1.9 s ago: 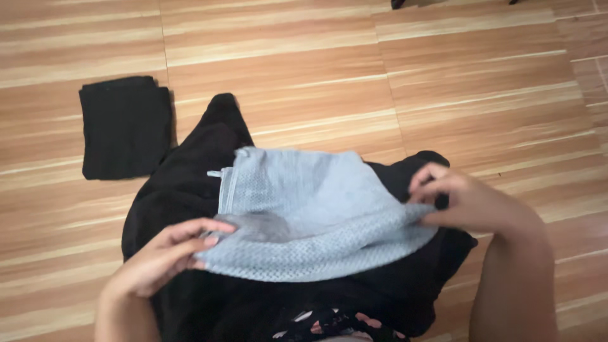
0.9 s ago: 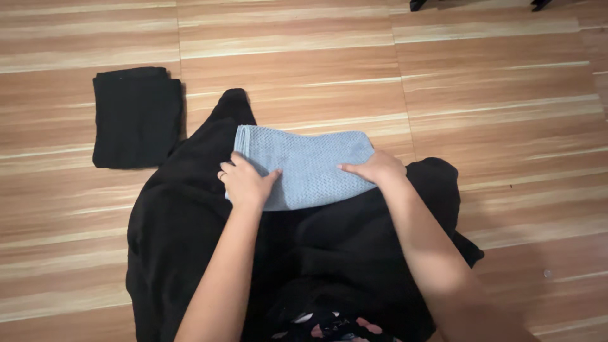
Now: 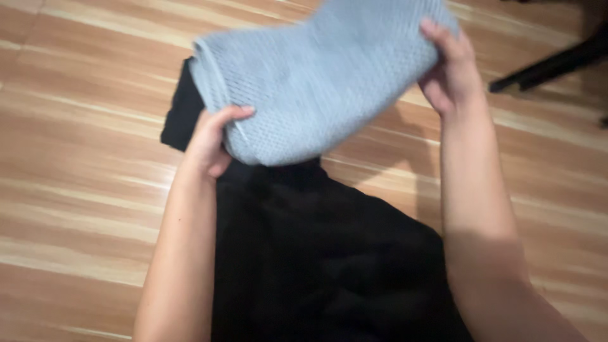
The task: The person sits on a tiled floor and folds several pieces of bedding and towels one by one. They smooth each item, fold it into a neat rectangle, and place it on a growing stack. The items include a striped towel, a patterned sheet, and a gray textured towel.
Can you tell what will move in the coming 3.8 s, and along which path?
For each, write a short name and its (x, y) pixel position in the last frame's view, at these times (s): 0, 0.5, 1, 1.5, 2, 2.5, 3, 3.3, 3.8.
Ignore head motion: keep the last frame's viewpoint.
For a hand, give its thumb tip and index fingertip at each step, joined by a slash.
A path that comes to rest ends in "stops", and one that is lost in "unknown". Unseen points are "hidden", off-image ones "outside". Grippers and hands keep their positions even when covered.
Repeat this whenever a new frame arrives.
blue-gray textured towel: (318, 81) (227, 103) (220, 99) stops
left hand: (248, 111)/(251, 92) (209, 153)/(192, 143) (200, 130)/(184, 108) (202, 134)/(183, 109) (212, 134)/(188, 103) (198, 140)/(170, 109) (193, 137)/(168, 108) (197, 129)/(173, 100) (195, 114)/(172, 85)
right hand: (427, 24)/(417, 6) (253, 101)/(267, 75) (208, 145)/(209, 112) (219, 148)/(221, 107) (244, 156)/(248, 105) (245, 156)/(245, 102) (243, 146)/(243, 92) (240, 141)/(240, 90) (242, 129)/(244, 78)

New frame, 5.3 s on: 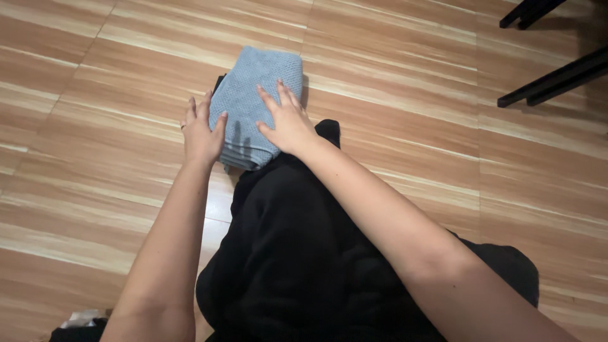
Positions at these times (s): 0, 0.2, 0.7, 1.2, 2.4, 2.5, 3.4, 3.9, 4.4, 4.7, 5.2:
blue-gray textured towel: (254, 105) (254, 105) (254, 105) (255, 107) (474, 82) (462, 127) (448, 146) (453, 138) (480, 111) (439, 136) (469, 112)
folded black cloth: (219, 84) (219, 84) (219, 84) (223, 83) (416, 55) (414, 106) (404, 120) (406, 111) (418, 179) (385, 143) (396, 137)
left hand: (226, 115)/(208, 92) (227, 116)/(209, 93) (225, 120)/(207, 96) (226, 125)/(201, 105) (432, 116)/(417, 114) (426, 149)/(398, 148) (410, 167)/(404, 140) (416, 154)/(396, 131) (440, 119)/(436, 106) (406, 153)/(391, 140) (438, 142)/(437, 115)
right hand: (257, 126)/(258, 86) (255, 129)/(255, 89) (259, 123)/(265, 85) (277, 107)/(286, 95) (476, 127)/(501, 123) (466, 161)/(477, 156) (465, 174)/(459, 176) (464, 176)/(464, 169) (505, 148)/(503, 134) (468, 168)/(469, 179) (435, 146)/(458, 124)

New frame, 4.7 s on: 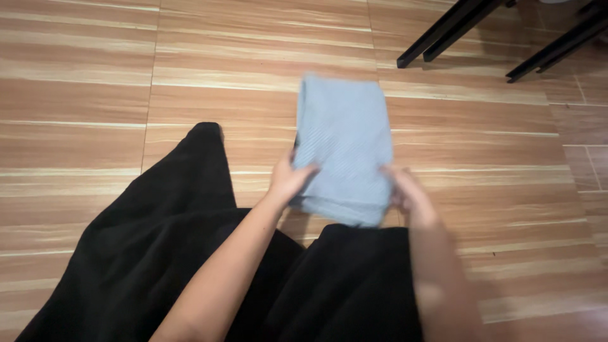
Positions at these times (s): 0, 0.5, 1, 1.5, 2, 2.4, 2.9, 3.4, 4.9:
blue-gray textured towel: (342, 150) (365, 126) stops
folded black cloth: (295, 152) (328, 174) (365, 198) stops
black garment with pale trim: hidden hidden hidden hidden outside outside outside (105, 272) (208, 170)
left hand: (316, 165)/(297, 150) (346, 147)/(340, 116) (345, 148)/(331, 124) (335, 150)/(328, 126) outside outside outside (64, 273)/outside (180, 141)/(188, 145)
right hand: (383, 165)/(387, 171) (347, 146)/(366, 118) (347, 142)/(363, 121) (362, 146)/(376, 122) (175, 145)/(162, 113) outside outside (124, 266)/(60, 192) (238, 148)/(235, 143)

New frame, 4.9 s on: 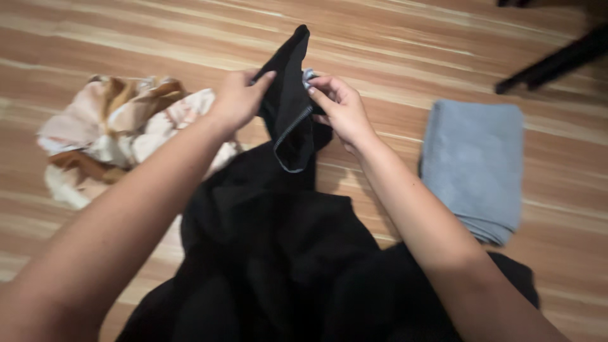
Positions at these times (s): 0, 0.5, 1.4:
black garment with pale trim: (288, 100) (322, 132) (325, 62)
left hand: (272, 70)/(274, 82) (277, 51)/(277, 51) outside
right hand: (314, 91)/(312, 87) (383, 108)/(396, 86) (444, 44)/(448, 34)

